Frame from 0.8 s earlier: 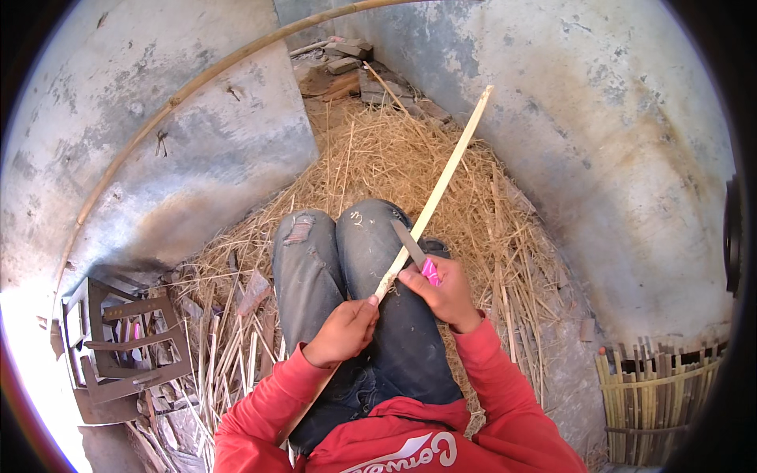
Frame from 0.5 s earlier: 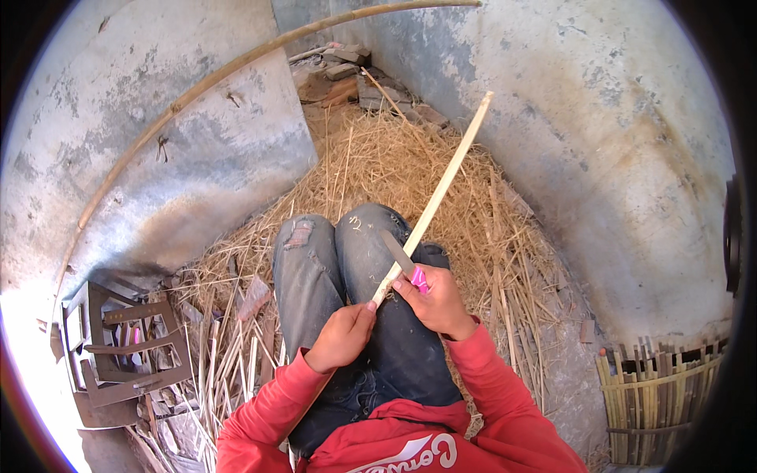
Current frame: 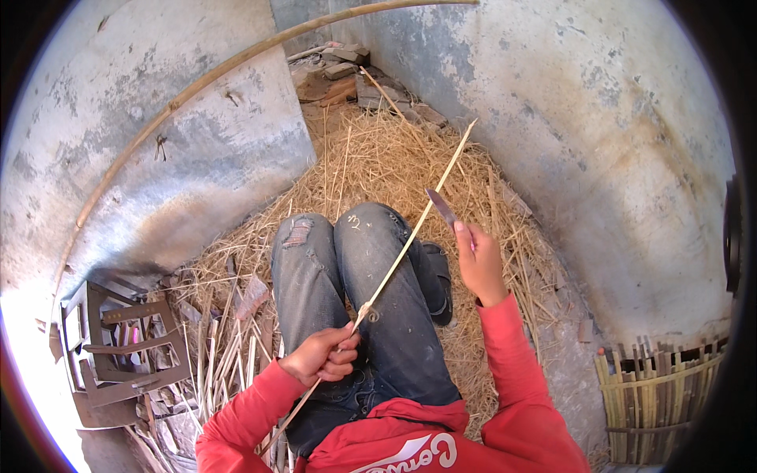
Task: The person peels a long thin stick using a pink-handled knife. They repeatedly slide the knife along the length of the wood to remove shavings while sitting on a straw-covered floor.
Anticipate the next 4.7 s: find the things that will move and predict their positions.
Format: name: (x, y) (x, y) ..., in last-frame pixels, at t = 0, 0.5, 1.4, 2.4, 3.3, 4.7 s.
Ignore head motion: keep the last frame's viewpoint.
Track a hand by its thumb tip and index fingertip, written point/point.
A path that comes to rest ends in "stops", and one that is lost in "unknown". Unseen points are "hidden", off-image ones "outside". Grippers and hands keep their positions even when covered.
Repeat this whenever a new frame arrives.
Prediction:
long thin bamboo strip: (381, 289) (378, 293) (397, 266) (390, 267) (381, 299) (378, 291)
pink-handled knife: (455, 225) (421, 232) (414, 264) (405, 275) (430, 221) (421, 223)
left hand: (351, 323)/(338, 348) (345, 335)/(332, 361) (376, 303)/(373, 329) (373, 296)/(371, 324) (351, 331)/(336, 359) (354, 317)/(341, 343)
right hand: (458, 226)/(462, 244) (424, 231)/(431, 248) (405, 276)/(406, 283) (385, 286)/(394, 285) (432, 221)/(442, 240) (426, 220)/(430, 234)

